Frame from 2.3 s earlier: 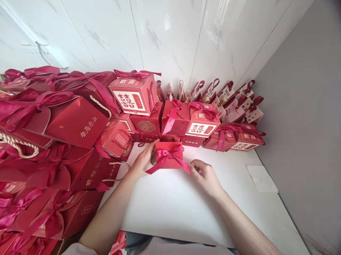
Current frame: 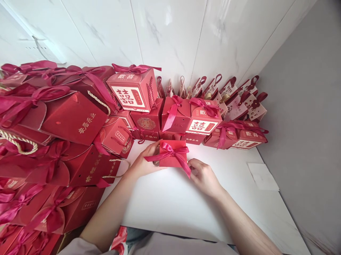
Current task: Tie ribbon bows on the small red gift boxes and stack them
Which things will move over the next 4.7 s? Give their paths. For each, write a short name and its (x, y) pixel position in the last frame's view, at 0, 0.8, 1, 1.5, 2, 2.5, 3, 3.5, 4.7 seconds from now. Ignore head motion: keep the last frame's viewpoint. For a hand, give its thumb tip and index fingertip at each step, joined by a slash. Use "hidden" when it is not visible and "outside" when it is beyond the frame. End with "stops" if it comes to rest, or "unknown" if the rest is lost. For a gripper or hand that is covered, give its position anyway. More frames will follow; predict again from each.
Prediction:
left hand: (170, 166)/(166, 142) (167, 167)/(164, 141) (167, 167)/(164, 141) (167, 167)/(164, 141) (166, 165)/(164, 141) (164, 165)/(167, 144) (165, 155)/(170, 148) (161, 153)/(167, 146) (160, 155)/(164, 142)
right hand: (190, 171)/(188, 172) (189, 170)/(187, 172) (189, 170)/(187, 172) (190, 171)/(187, 172) (186, 169)/(187, 159) (184, 169)/(184, 148) (189, 162)/(185, 149) (181, 173)/(188, 146) (188, 170)/(187, 159)

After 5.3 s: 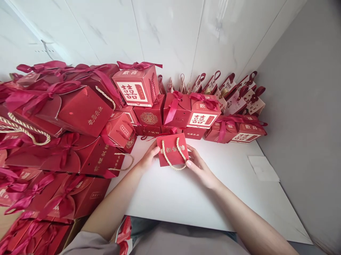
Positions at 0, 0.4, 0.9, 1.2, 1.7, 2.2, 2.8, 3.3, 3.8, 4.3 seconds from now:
small red gift box with gold emblem, ribbon bow and gold rope handles: (173, 149) (173, 149) (172, 149) (179, 145) (175, 151) (173, 150) (177, 151) (177, 150) (177, 151) (173, 156)
left hand: (160, 146)/(167, 138) (160, 146)/(168, 139) (159, 146)/(168, 139) (162, 144)/(168, 137) (161, 147)/(173, 145) (160, 141)/(176, 150) (163, 145)/(178, 169) (163, 146)/(178, 169) (163, 145)/(178, 169) (164, 144)/(179, 164)
right hand: (187, 161)/(184, 144) (188, 158)/(184, 146) (188, 161)/(186, 144) (183, 163)/(199, 138) (184, 165)/(189, 146) (186, 163)/(188, 149) (189, 160)/(189, 143) (189, 161)/(188, 144) (188, 162)/(188, 144) (185, 167)/(185, 149)

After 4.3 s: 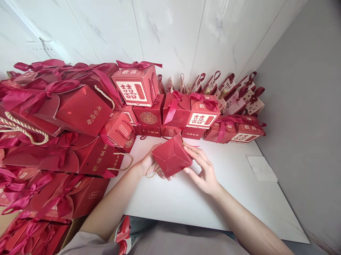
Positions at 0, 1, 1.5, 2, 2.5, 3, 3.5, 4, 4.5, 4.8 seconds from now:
small red gift box with gold emblem, ribbon bow and gold rope handles: (172, 156) (174, 152) (178, 151) (178, 152) (174, 152) (180, 151) (174, 155) (172, 154) (175, 153) (178, 151)
right hand: (185, 167)/(185, 149) (195, 155)/(196, 145) (206, 151)/(198, 151) (192, 152)/(193, 141) (212, 140)/(214, 151) (224, 138)/(224, 149) (193, 160)/(194, 143) (181, 173)/(188, 142) (186, 165)/(189, 140) (187, 160)/(193, 138)

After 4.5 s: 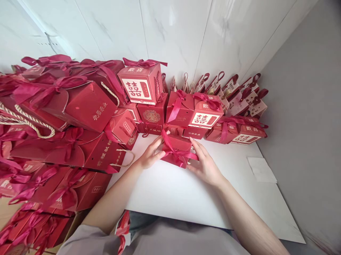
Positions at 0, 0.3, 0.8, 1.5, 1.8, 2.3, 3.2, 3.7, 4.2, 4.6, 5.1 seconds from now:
left hand: (165, 152)/(168, 132) (156, 146)/(166, 139) (164, 146)/(166, 134) (165, 148)/(160, 148) (158, 143)/(153, 151) (160, 152)/(157, 157) (167, 149)/(168, 134) (166, 150)/(167, 133) (169, 154)/(170, 145) (167, 154)/(174, 141) (167, 153)/(174, 140)
right hand: (187, 163)/(191, 139) (188, 159)/(195, 137) (195, 153)/(194, 142) (191, 164)/(186, 154) (190, 160)/(186, 149) (190, 160)/(185, 149) (194, 159)/(189, 155) (190, 159)/(186, 146) (189, 161)/(187, 144) (188, 163)/(185, 145) (187, 163)/(184, 147)

